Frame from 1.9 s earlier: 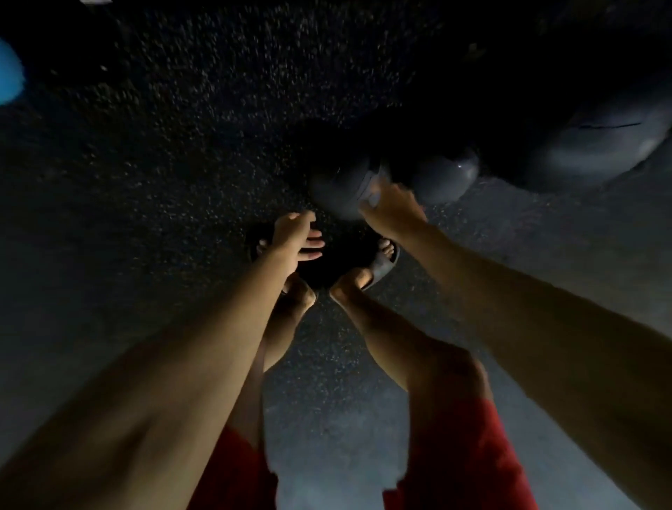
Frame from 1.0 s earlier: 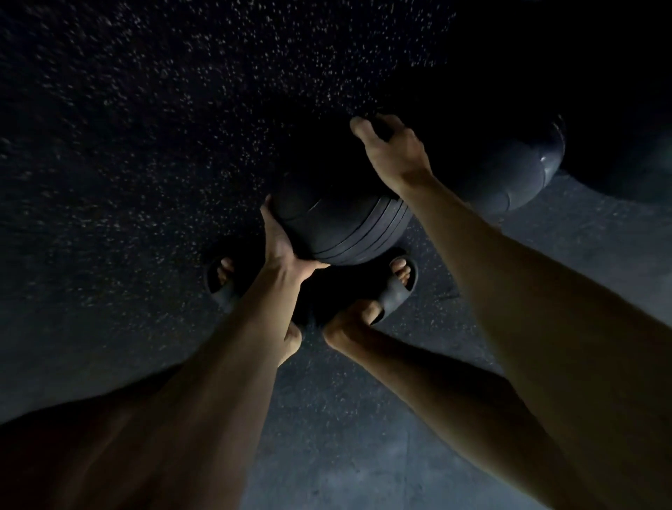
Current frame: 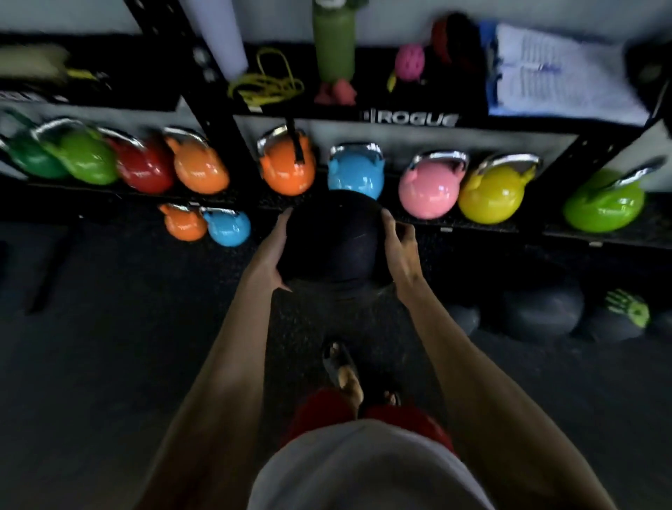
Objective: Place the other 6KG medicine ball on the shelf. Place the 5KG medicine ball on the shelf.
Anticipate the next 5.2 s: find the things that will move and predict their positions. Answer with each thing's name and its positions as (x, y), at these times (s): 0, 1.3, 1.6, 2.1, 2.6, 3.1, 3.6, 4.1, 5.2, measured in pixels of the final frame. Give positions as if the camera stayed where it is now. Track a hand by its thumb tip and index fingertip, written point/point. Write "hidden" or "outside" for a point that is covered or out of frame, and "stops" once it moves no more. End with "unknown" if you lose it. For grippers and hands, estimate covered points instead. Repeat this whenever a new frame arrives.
black ribbed medicine ball: (336, 244) outside outside outside outside outside outside outside hidden

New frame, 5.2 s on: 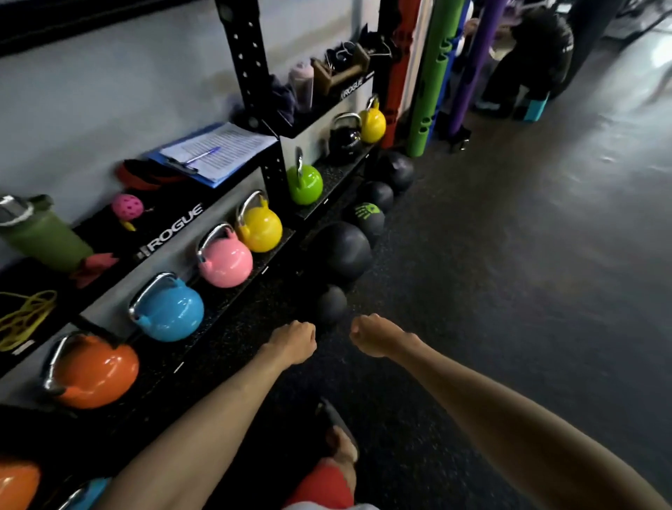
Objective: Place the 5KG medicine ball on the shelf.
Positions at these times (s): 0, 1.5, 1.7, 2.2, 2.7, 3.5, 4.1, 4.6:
small black medicine ball: (326, 305) (326, 305) (326, 305) (329, 303) (343, 288) (334, 238) (299, 209) (152, 146)
left hand: (311, 336)/(311, 340) (326, 301)/(328, 304) (311, 301)/(310, 313) (308, 292)/(314, 307) (314, 275)/(323, 296) (299, 230)/(306, 249) (253, 206)/(262, 216) (39, 148)/(92, 163)
right hand: (355, 330)/(360, 336) (345, 288)/(350, 295) (339, 284)/(348, 292) (338, 283)/(335, 294) (351, 260)/(353, 276) (342, 201)/(343, 217) (304, 164)/(298, 185) (152, 76)/(149, 110)

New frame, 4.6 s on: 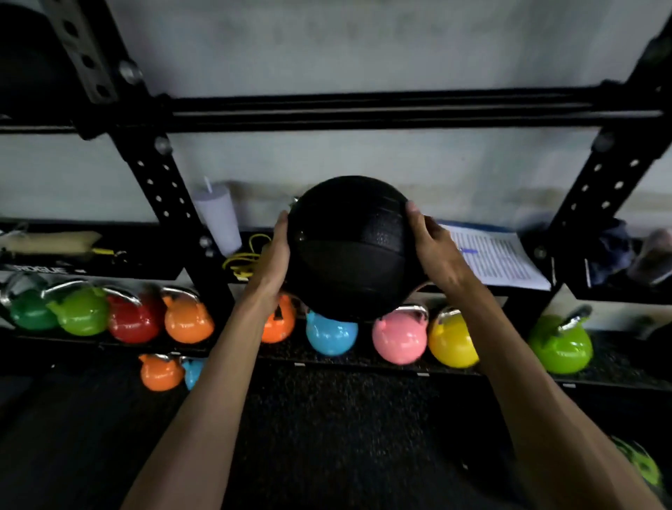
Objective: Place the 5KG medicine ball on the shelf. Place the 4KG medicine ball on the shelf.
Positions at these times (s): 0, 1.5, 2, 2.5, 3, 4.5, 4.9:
small black medicine ball: (351, 247) (167, 57) (183, 65) stops
left hand: (284, 206)/(312, 229) (86, 24)/(100, 45) (140, 33)/(126, 26) (212, 85)/(217, 76) (451, 278)/(453, 277) (533, 452)/(529, 461) (497, 451)/(493, 468)
right hand: (403, 196)/(394, 212) (171, 0)/(214, 7) (181, 54)/(215, 28) (258, 111)/(265, 107) (479, 288)/(481, 288) (602, 467)/(601, 475) (572, 427)/(576, 429)

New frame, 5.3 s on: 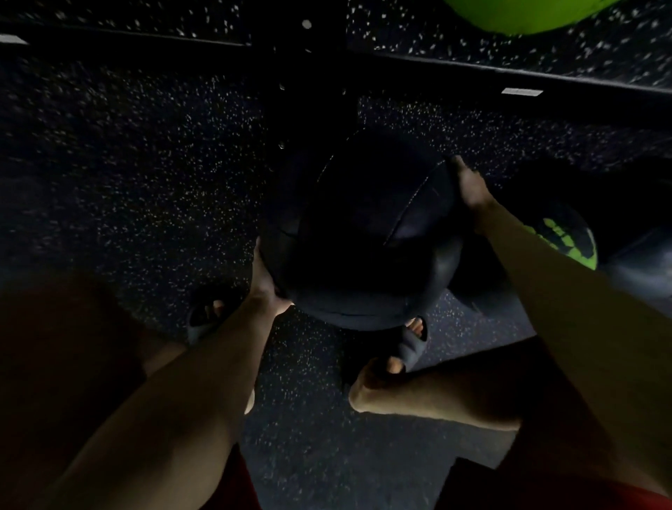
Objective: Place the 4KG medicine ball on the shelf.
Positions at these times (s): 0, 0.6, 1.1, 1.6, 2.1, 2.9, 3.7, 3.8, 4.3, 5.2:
large black 4KG medicine ball: (362, 229) (329, 297) (137, 442) hidden hidden hidden hidden hidden hidden hidden
left hand: (266, 233)/(297, 244) (140, 297)/(214, 315) unknown
right hand: (446, 158)/(437, 172) (475, 226)/(448, 231) unknown

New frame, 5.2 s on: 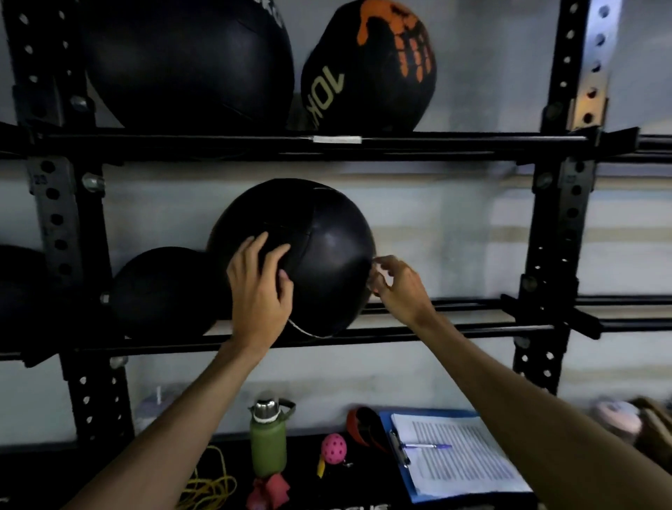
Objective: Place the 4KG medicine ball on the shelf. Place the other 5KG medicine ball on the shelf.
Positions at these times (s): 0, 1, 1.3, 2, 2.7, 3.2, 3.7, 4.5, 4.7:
left hand: (278, 272)/(282, 248) outside outside outside outside unknown
right hand: (370, 271)/(374, 262) outside outside outside outside unknown

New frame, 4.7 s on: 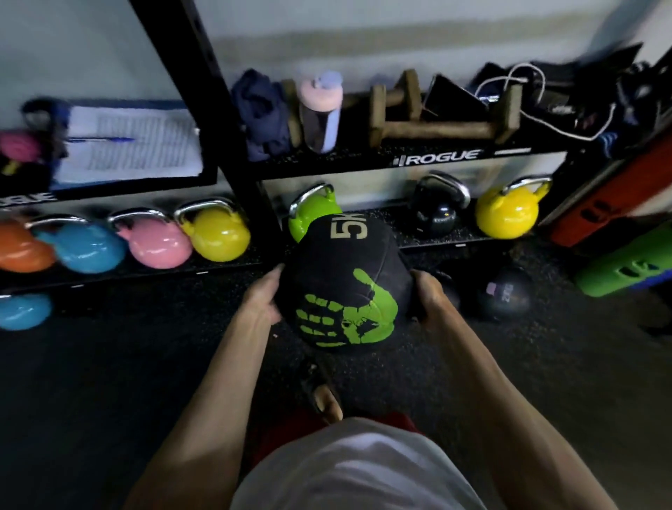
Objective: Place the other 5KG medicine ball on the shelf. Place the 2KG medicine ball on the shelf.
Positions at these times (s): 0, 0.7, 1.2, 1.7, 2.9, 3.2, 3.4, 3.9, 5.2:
5KG medicine ball with green handprint: (345, 283) (99, 164) outside outside outside outside outside outside hidden
left hand: (290, 262)/(306, 270) outside outside outside outside outside outside outside (385, 395)/(384, 392)
right hand: (404, 273)/(393, 280) (214, 91)/(227, 116) outside outside outside outside outside outside (435, 426)/(430, 429)

